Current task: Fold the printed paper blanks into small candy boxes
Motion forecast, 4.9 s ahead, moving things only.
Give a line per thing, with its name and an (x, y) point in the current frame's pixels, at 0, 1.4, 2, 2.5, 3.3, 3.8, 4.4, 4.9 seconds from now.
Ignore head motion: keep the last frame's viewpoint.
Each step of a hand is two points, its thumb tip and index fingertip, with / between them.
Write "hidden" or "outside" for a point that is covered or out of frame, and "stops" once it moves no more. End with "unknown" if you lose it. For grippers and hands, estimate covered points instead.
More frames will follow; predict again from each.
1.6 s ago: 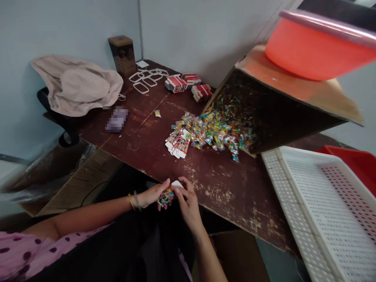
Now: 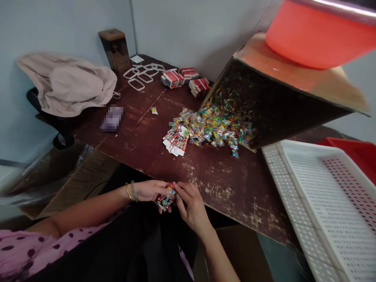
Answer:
printed candy box: hidden (169, 184) (170, 198) (160, 219) (146, 210) (148, 207) (134, 206) (170, 183)
small candy packet: (235, 151) (235, 151) (235, 151) (235, 151) (235, 151) (235, 151) (236, 147) (190, 198)
left hand: (174, 193)/(177, 195) (175, 187)/(175, 186) (178, 192)/(175, 181) (166, 210)/(163, 210) (147, 208)/(160, 201) (147, 209)/(159, 198) (128, 212)/(139, 206) (176, 189)/(177, 181)
right hand: (176, 193)/(170, 182) (175, 178)/(174, 175) (186, 190)/(187, 188) (162, 212)/(161, 208) (149, 199)/(148, 198) (151, 198)/(148, 197) (226, 154)/(231, 148) (189, 198)/(187, 192)

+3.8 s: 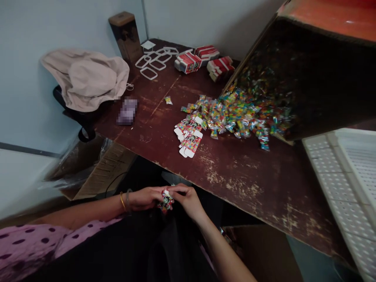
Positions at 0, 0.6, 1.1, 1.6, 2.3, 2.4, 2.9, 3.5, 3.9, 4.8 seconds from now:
printed candy box: (166, 201) (153, 199) (188, 178) (189, 183) (185, 187) (186, 185) hidden hidden hidden hidden
printed candy box: hidden hidden hidden hidden hidden hidden (199, 145) (200, 170) (209, 167) (190, 211)
printed candy box: hidden hidden hidden hidden hidden hidden hidden (209, 167) (201, 165) (201, 165)
small candy packet: (264, 144) (269, 140) (211, 196) hidden hidden hidden hidden hidden hidden hidden
left hand: (166, 204)/(177, 193) (148, 204)/(158, 199) (195, 185)/(196, 176) (198, 182)/(198, 182) (192, 184)/(199, 184) (194, 191)/(198, 188) (194, 157)/(198, 146) (190, 182)/(188, 187) (199, 170)/(202, 186) (196, 221)/(192, 219)
right hand: (169, 192)/(166, 192) (255, 147)/(262, 140) (210, 195)/(208, 188) (199, 178)/(192, 176) (198, 182)/(192, 176) (195, 185)/(190, 177) (251, 224)/(246, 212) (202, 186)/(201, 174) (220, 180)/(214, 176) (198, 212)/(196, 211)

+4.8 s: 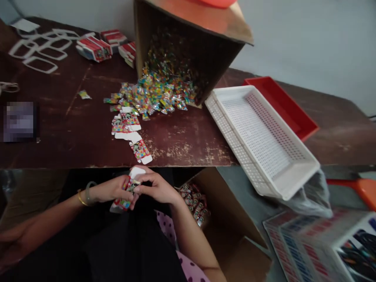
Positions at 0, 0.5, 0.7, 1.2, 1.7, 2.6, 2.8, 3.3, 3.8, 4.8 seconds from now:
printed candy box: (128, 191) (146, 197) (140, 204) (132, 208) (124, 207) (135, 165) (126, 174) (122, 172) (124, 169) (125, 173)
left hand: (137, 195)/(136, 196) (145, 191)/(148, 179) (141, 193)/(147, 191) (132, 199)/(141, 195) (119, 206)/(125, 197) (140, 174)/(142, 166) (135, 163)/(139, 166) (122, 152)/(136, 168) (126, 155)/(136, 163) (134, 169)/(140, 168)
right hand: (133, 187)/(132, 187) (158, 182)/(157, 186) (146, 192)/(146, 190) (135, 194)/(130, 194) (156, 124)/(155, 118) (143, 146)/(140, 147) (133, 158)/(134, 153) (134, 162)/(127, 159) (135, 160)/(136, 158) (135, 164)/(129, 159)

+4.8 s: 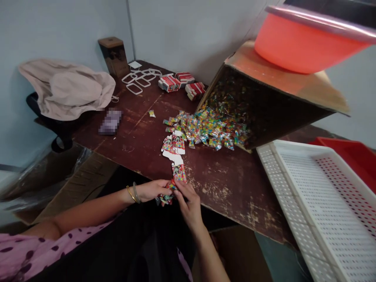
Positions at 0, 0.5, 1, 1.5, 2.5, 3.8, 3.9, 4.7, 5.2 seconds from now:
printed candy box: (179, 172) (178, 172) (166, 201) (170, 202) (158, 225) (176, 191) (175, 191) (169, 191) (172, 191)
left hand: (177, 194)/(179, 194) (171, 193)/(172, 197) (176, 205)/(175, 202) (180, 199)/(176, 194) (163, 223)/(169, 219) (176, 204)/(180, 194) (173, 204)/(178, 195) (177, 184)/(179, 192) (177, 188)/(181, 189)
right hand: (178, 188)/(174, 180) (184, 199)/(182, 184) (173, 197)/(173, 191) (180, 197)/(182, 190) (163, 212)/(161, 211) (185, 192)/(181, 190) (185, 189)/(182, 188) (177, 188)/(177, 184) (181, 185)/(177, 181)

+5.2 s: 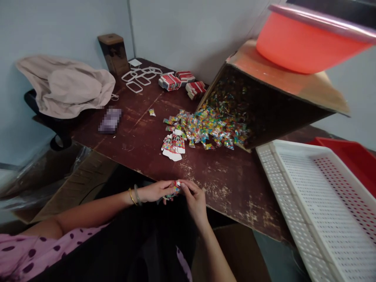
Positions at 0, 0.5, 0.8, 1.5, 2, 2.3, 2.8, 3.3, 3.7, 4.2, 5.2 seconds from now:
printed candy box: hidden hidden (179, 144) (195, 166) (169, 198) (176, 197) (164, 223) (158, 221) (159, 224) (162, 223) (145, 214)
small candy packet: hidden hidden hidden (212, 167) (209, 170) (209, 170) (209, 170) (209, 170) (209, 170) (209, 170) (216, 174)
left hand: (178, 188)/(182, 189) (180, 176)/(184, 173) (172, 164)/(176, 155) (182, 180)/(186, 170) (180, 206)/(175, 203) (184, 201)/(176, 202) (169, 217)/(169, 214) (162, 210)/(172, 211) (159, 225)/(171, 211) (166, 211)/(173, 221) (143, 216)/(148, 209)
right hand: (182, 185)/(177, 181) (218, 232)/(212, 225) (185, 161)/(186, 151) (193, 173)/(204, 163) (173, 194)/(173, 192) (182, 195)/(181, 194) (175, 214)/(174, 211) (163, 208)/(158, 210) (166, 211)/(161, 210) (168, 206)/(165, 212) (208, 181)/(208, 172)

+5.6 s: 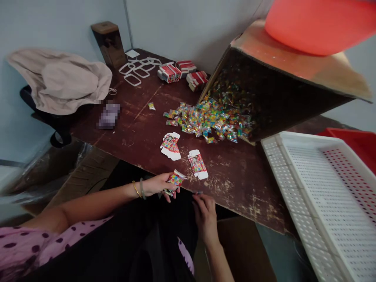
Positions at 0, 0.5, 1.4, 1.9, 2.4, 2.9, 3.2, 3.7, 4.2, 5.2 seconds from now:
printed candy box: (173, 183) (178, 192) (178, 185) (175, 182) (220, 250) hidden hidden hidden hidden hidden
printed candy box: (197, 164) (197, 164) (197, 164) (197, 164) (197, 164) (195, 156) (197, 158) (168, 193) (179, 210) (175, 220)
small candy packet: (198, 193) (186, 180) hidden hidden hidden hidden hidden hidden hidden hidden
left hand: (180, 189)/(181, 183) (181, 204)/(183, 196) (180, 184)/(181, 187) (177, 186)/(178, 187) (187, 202)/(192, 197) (181, 188)/(181, 189) (182, 182)/(184, 181) (174, 194)/(178, 192) (178, 213)/(178, 213) (176, 210)/(178, 195)
right hand: (195, 201)/(194, 193) (187, 170)/(187, 170) (178, 185)/(177, 179) (180, 181)/(177, 177) (209, 220)/(204, 213) (196, 164)/(201, 159) (201, 161)/(203, 160) (178, 184)/(179, 182) (177, 200)/(174, 201) (188, 207)/(188, 207)

